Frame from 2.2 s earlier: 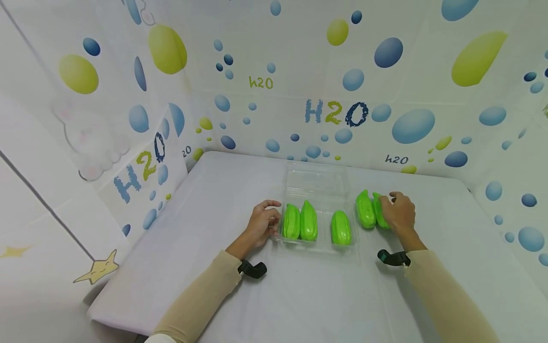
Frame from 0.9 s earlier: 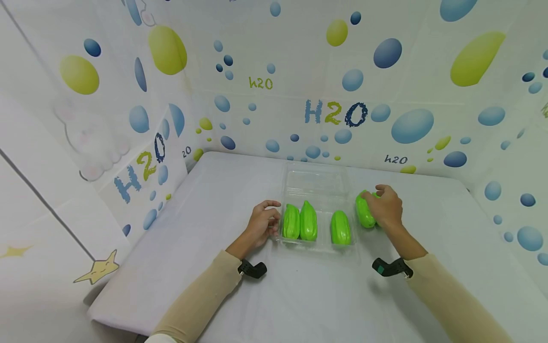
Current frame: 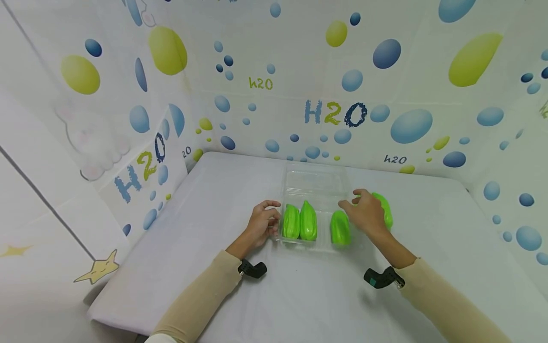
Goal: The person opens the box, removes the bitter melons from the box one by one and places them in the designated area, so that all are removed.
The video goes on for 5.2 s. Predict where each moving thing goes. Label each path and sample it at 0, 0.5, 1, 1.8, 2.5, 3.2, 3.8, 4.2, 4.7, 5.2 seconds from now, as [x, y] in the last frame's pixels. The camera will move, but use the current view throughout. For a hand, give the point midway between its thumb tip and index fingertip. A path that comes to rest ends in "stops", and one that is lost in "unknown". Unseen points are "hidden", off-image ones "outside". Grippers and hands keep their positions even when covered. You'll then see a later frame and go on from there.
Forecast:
green bitter melon: [340, 229] [340, 229] [337, 227] [333, 224] [329, 223] [327, 221] [328, 216] [329, 211] [335, 204] [346, 201]
right hand: [342, 196] [331, 211] [329, 225] [328, 226] [324, 231] [321, 227] [320, 212] [322, 206] [326, 198] [338, 193]

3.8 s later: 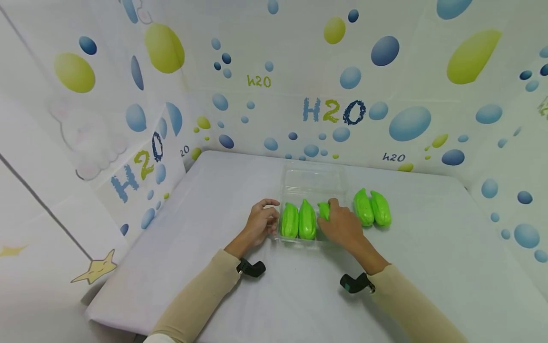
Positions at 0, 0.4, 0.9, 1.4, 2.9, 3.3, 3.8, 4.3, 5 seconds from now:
green bitter melon: [327, 214] [328, 210] [334, 203] [345, 199] [389, 189] [395, 189] [399, 197] [400, 204] [395, 208]
right hand: [319, 210] [321, 205] [325, 197] [336, 192] [379, 186] [384, 188] [390, 194] stops

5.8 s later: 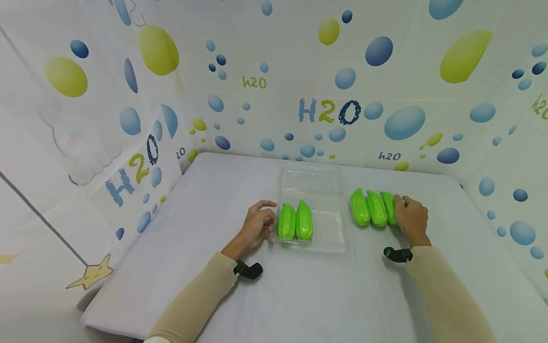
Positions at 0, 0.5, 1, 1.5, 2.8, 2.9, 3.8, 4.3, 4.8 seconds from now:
right hand: [395, 196] [398, 196] [397, 197] [395, 190] [302, 203] [300, 204] [294, 212] stops

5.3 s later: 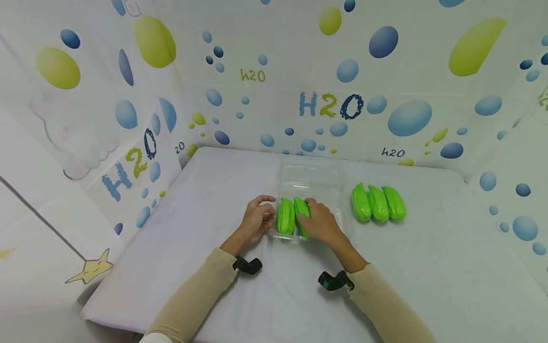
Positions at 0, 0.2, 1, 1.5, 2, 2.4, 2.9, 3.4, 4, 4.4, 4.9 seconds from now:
green bitter melon: [302, 216] [303, 216] [307, 205] [314, 200] [324, 197] [337, 191] [351, 187] [366, 184] [394, 180] [406, 182] [409, 187]
right hand: [296, 208] [296, 207] [302, 199] [307, 195] [318, 194] [330, 187] [344, 183] [361, 178] [390, 176] [402, 178] [407, 183]

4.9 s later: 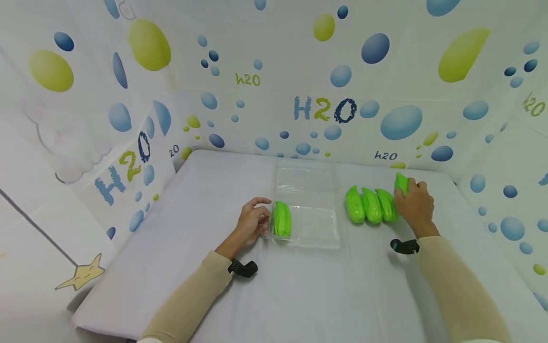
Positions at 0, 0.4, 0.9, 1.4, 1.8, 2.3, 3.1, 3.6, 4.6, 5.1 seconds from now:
green bitter melon: [402, 189] [405, 197] [403, 200] [402, 201] [400, 203] [399, 203] [396, 204] [400, 206] stops
right hand: [400, 185] [403, 193] [402, 195] [402, 194] [401, 199] [403, 199] [404, 195] [408, 198] [424, 195] [371, 179]

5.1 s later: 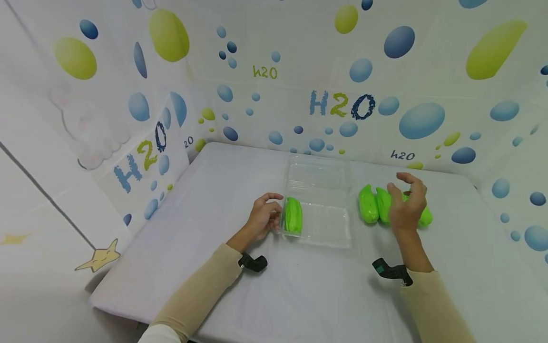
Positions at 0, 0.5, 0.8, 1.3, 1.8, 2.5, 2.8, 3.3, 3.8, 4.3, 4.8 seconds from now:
right hand: [388, 179] [314, 199] [293, 203] [281, 205] [284, 208] stops

